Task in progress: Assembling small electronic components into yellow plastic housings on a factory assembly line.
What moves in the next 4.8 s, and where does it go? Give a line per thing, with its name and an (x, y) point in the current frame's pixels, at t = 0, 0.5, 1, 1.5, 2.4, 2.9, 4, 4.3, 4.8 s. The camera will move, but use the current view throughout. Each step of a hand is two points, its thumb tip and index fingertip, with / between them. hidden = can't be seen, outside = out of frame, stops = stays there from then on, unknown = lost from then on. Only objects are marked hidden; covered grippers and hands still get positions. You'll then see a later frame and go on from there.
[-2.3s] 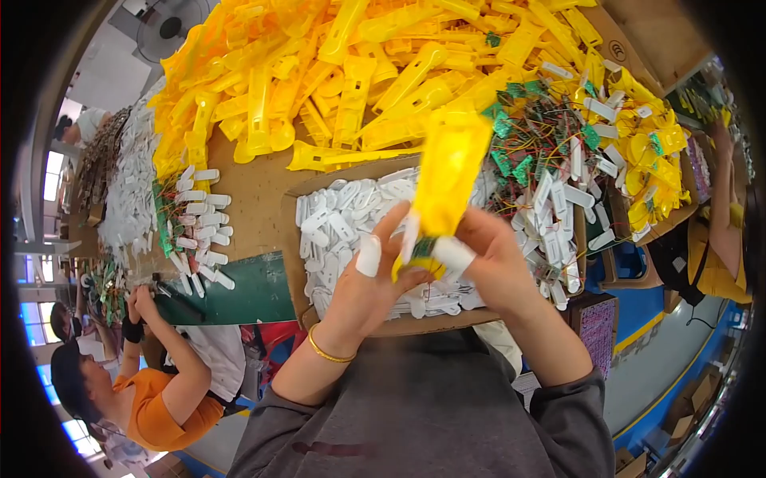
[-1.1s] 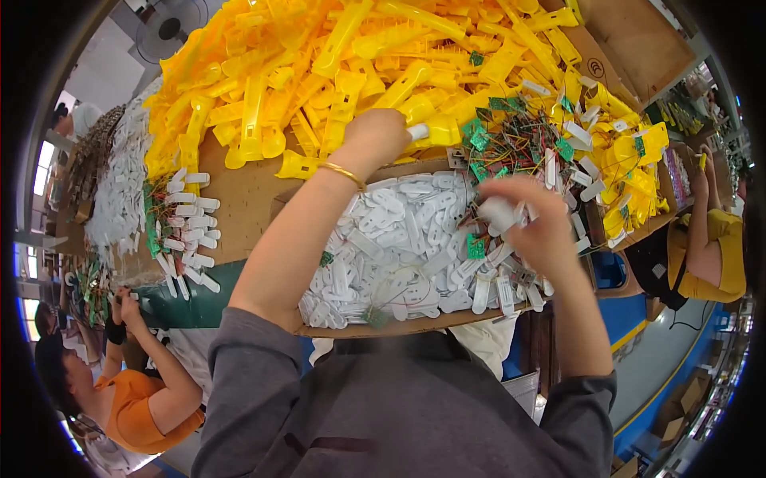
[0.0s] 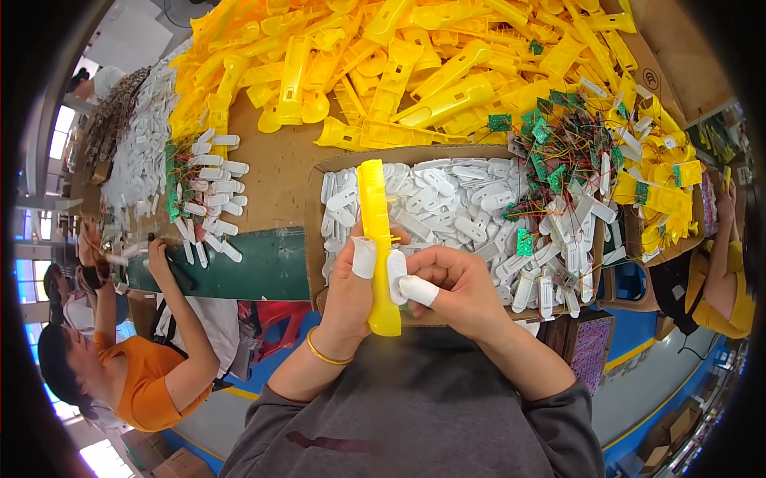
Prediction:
yellow plastic housing: (378, 245) (355, 271) (267, 268) (396, 253) (340, 233) (377, 239) (409, 224) (407, 224) (419, 221)
white plastic switch cover: (397, 276) (362, 307) (283, 281) (393, 260) (374, 272) hidden hidden hidden hidden
green wired circuit board: hidden hidden hidden (432, 282) (436, 256) (425, 276) (415, 265) (413, 268) (413, 260)
left hand: (361, 235)/(386, 212) (375, 301)/(372, 247) (307, 281)/(293, 245) (414, 264)/(417, 238) (411, 272)/(375, 218) (354, 230)/(401, 220) (373, 235)/(417, 229) (381, 242)/(418, 237) (410, 269)/(419, 226)
right hand: (406, 281)/(402, 269) (384, 321)/(379, 314) (394, 235)/(371, 225) (419, 301)/(415, 261) (461, 266)/(447, 238) (425, 288)/(437, 259) (443, 271)/(426, 252) (441, 275)/(423, 254) (444, 281)/(428, 252)

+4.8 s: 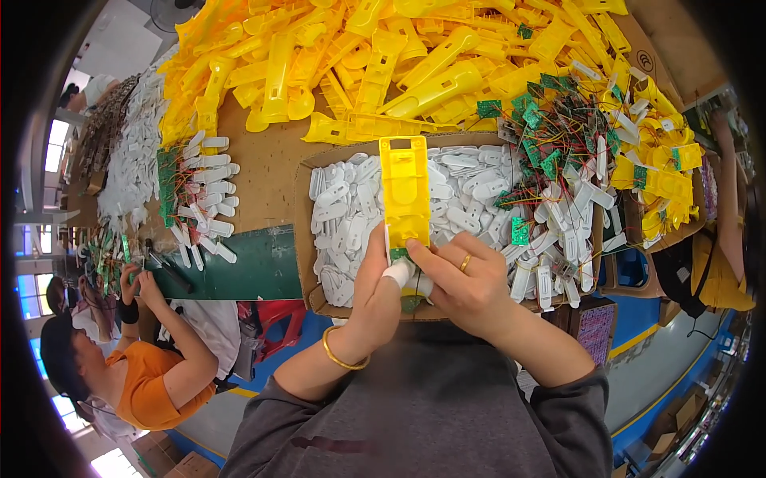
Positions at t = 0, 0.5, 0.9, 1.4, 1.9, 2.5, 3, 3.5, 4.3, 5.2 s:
yellow plastic housing: (406, 215) (444, 220) (441, 210) (674, 143) stops
yellow plastic housing: (381, 72) (381, 72) (381, 72) (381, 72) (383, 64) (289, 190) (396, 250) (288, 248) (348, 246) (389, 212)
white plastic switch cover: hidden hidden hidden hidden hidden (449, 224) (408, 284) (293, 264) (372, 273) hidden
green wired circuit board: (402, 256) (428, 269) (425, 256) hidden hidden hidden hidden hidden hidden hidden
green wired circuit board: (409, 302) (409, 302) (409, 302) (409, 302) (409, 302) (409, 302) hidden hidden (429, 251) (406, 255)
left hand: (400, 265)/(407, 220) (421, 277)/(428, 226) (426, 263)/(421, 221) (326, 143)/(331, 123) (373, 79)/(387, 69) (314, 216)/(317, 181) (405, 261)/(421, 246) (320, 270)/(313, 240) (411, 273)/(387, 242) (359, 244)/(414, 230)
right hand: (436, 275)/(416, 246) (438, 276)/(430, 252) (428, 258)/(421, 241) (689, 144)/(699, 132) (505, 255)/(500, 237) (465, 221)/(461, 218) (415, 281)/(417, 278) (419, 302)/(391, 296) (446, 261)/(435, 228) (426, 272)/(419, 247)

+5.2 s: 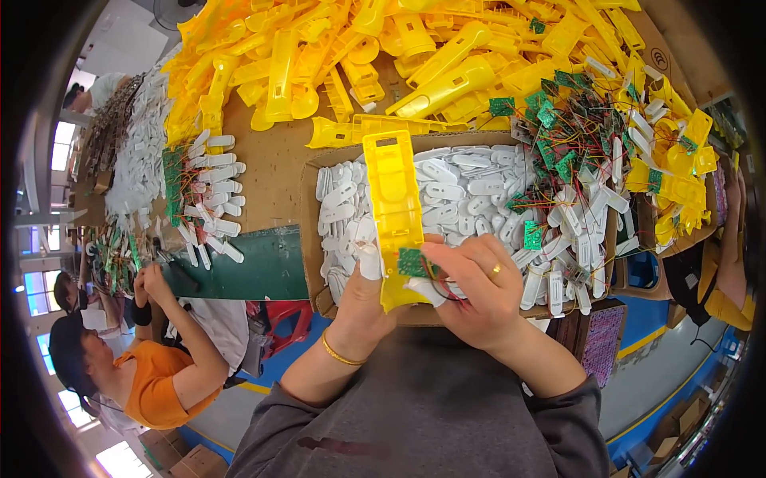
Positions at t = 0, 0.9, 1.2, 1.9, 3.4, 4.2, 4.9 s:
yellow plastic housing: (396, 219) (444, 219) (467, 232) (458, 224) (682, 109) stops
yellow plastic housing: (401, 125) (401, 125) (401, 125) (401, 125) (374, 123) (371, 230) (371, 231)
white plastic switch cover: hidden hidden (430, 264) (429, 244) hidden hidden hidden
green wired circuit board: (414, 263) (427, 264) (444, 284) (433, 258) (671, 101) stops
left hand: (366, 249)/(423, 232) (427, 274)/(433, 226) (435, 291)/(444, 232) (434, 265)/(439, 228) (391, 121)/(388, 105) (339, 200)/(351, 164) (396, 251)/(379, 227)
right hand: (435, 278)/(428, 254) (448, 284)/(445, 258) (455, 292)/(444, 271) (443, 260)/(435, 244) (670, 158)/(677, 134) (461, 221)/(453, 215) (466, 266)/(473, 257)

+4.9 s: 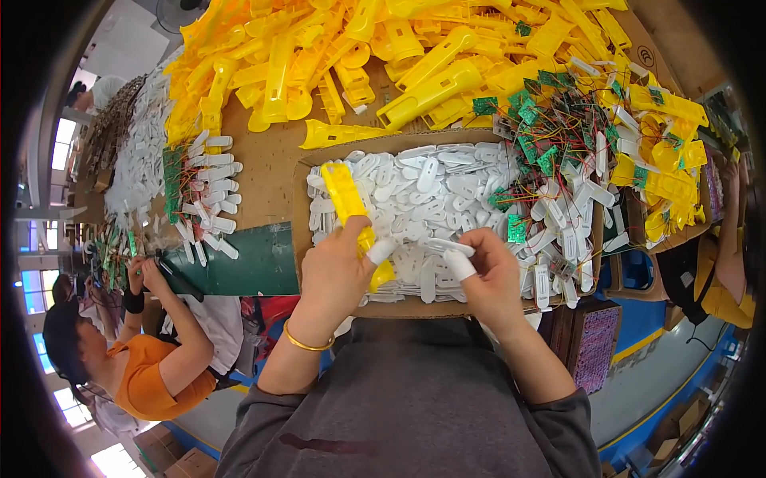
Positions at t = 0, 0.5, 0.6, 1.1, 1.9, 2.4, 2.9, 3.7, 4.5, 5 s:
yellow plastic housing: (357, 225) (361, 219) (359, 218) (389, 241) (379, 237) (315, 238) (336, 230) (390, 223) (429, 219) (459, 230)
white plastic switch cover: (450, 247) (426, 273) (413, 291) (405, 273) (383, 255) (354, 279) (362, 255) hidden (399, 257) (414, 276)
green wired circuit board: (499, 198) (499, 198) (499, 198) (499, 198) (438, 232) (395, 255) (409, 250) (392, 271) (420, 275) (427, 279)
left hand: (381, 245)/(366, 223) (381, 240)/(363, 192) (379, 236)/(355, 176) (363, 215)/(408, 220) (405, 262)/(400, 234) (388, 276)/(345, 231) (391, 258)/(357, 222) (355, 236)/(406, 228) (410, 285)/(422, 228) (421, 290)/(421, 233)
right hand: (449, 259)/(456, 250) (433, 269)/(430, 257) (422, 283)/(412, 275) (409, 263)/(405, 260) (521, 200)/(504, 184) (404, 267)/(387, 234) (424, 264)/(412, 229) (414, 282)/(399, 258) (448, 279)/(445, 228) (428, 283)/(422, 267)

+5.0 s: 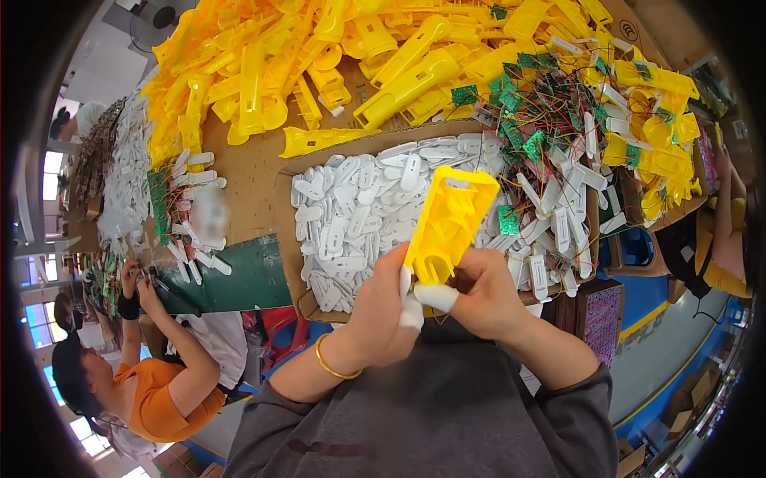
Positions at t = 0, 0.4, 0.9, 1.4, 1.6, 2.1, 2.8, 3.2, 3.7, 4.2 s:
yellow plastic housing: (445, 233) (660, 129) (668, 162) hidden hidden hidden hidden hidden hidden hidden
yellow plastic housing: (407, 90) (407, 90) (421, 74) (351, 224) (364, 233) (374, 243) (362, 251) (298, 259) (293, 252) (313, 235)
white plastic switch cover: hidden hidden hidden hidden (437, 255) (411, 277) (375, 294) (341, 299) (332, 284) (338, 254)
green wired circuit board: (418, 284) (651, 129) hidden hidden hidden hidden hidden hidden hidden hidden
green wired circuit board: (507, 220) (507, 220) (507, 220) (507, 220) (507, 220) (507, 220) (507, 216) (435, 245) (389, 260) (398, 258)
left hand: (413, 296)/(408, 238) (385, 234)/(383, 181) (419, 91)/(409, 74) (271, 310)/(343, 205) (322, 252)/(353, 239) (359, 249)/(401, 241) (411, 313)/(406, 248) (384, 295)/(355, 257) (373, 286)/(344, 253) (365, 252)/(354, 235)
right hand: (419, 289)/(412, 272) (664, 160)/(648, 142) (504, 250)/(491, 222) (457, 267)/(446, 260) (462, 258)/(447, 249) (417, 274)/(409, 279) (515, 240)/(495, 224) (471, 239)/(441, 223) (410, 268)/(385, 240) (419, 272)/(407, 237)

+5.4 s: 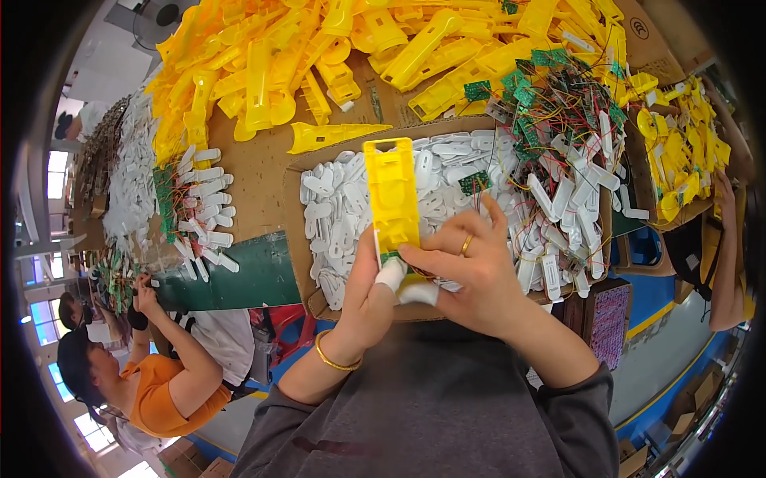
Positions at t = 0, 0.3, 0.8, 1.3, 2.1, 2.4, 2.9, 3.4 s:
yellow plastic housing: (394, 215) (398, 217) (430, 223) (399, 206) (404, 211) (394, 214) (396, 212) (448, 223)
white plastic switch cover: (370, 256) (376, 257) (399, 269) (382, 251) (388, 264) (383, 267) (379, 262) (413, 275)
green wired circuit board: (393, 258) (402, 272) (413, 283) (401, 261) (410, 276) (405, 280) (398, 276) (424, 285)
left hand: (389, 259)/(392, 221) (395, 267)/(398, 222) (413, 280)/(404, 233) (399, 267)/(395, 213) (409, 292)/(397, 217) (408, 295)/(399, 220) (402, 283)/(404, 226) (419, 290)/(419, 234)
right hand: (430, 283)/(413, 250) (444, 264)/(443, 207) (417, 276)/(407, 246) (425, 276)/(422, 249) (432, 284)/(431, 262) (441, 291)/(424, 266) (436, 297)/(427, 264) (436, 284)/(422, 258)

